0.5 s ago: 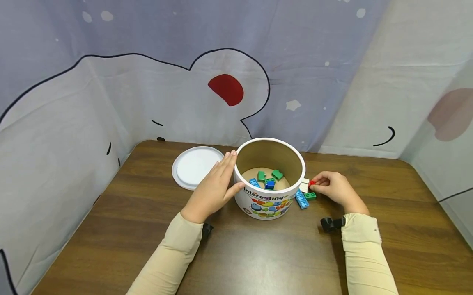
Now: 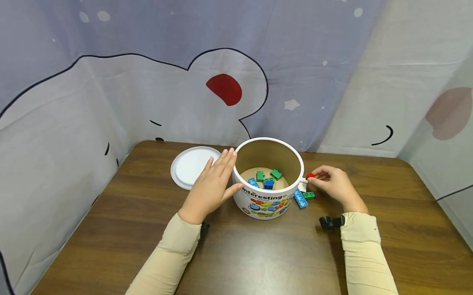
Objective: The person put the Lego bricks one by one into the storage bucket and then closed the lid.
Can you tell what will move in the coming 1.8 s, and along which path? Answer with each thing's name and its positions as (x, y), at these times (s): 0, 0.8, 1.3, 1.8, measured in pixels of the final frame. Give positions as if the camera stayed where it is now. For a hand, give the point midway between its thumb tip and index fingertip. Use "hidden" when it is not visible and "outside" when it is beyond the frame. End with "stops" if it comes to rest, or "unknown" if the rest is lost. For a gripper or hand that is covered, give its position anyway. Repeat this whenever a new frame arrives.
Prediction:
small red brick: (310, 175) (309, 162) (307, 156) hidden
right hand: (307, 178) (306, 164) (304, 157) unknown

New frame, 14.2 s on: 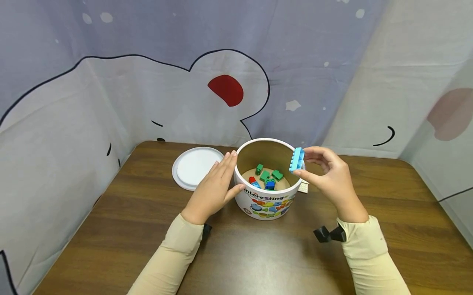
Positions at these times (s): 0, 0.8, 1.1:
long light blue brick: (297, 160) (270, 154) (250, 178)
right hand: (296, 162) (268, 155) unknown

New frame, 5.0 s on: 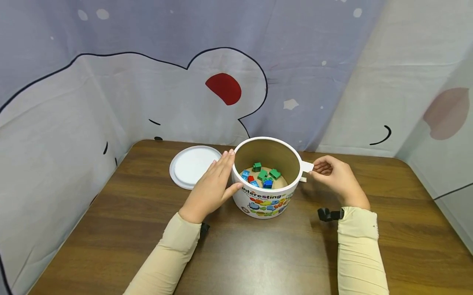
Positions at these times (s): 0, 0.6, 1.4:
wide white brick: (307, 167) (311, 150) hidden
right hand: (308, 170) (317, 155) unknown

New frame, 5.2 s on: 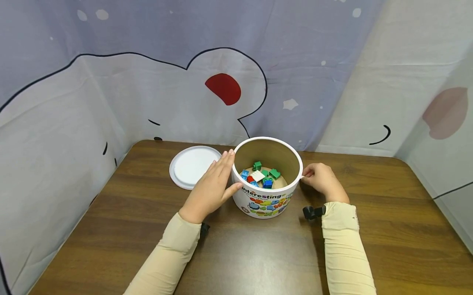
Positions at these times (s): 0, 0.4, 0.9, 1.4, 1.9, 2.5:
narrow white brick: (302, 177) (305, 170) (306, 157) (307, 146) (287, 145) (266, 175)
right hand: (299, 177) (302, 171) (308, 159) (309, 149) (291, 149) (279, 154)

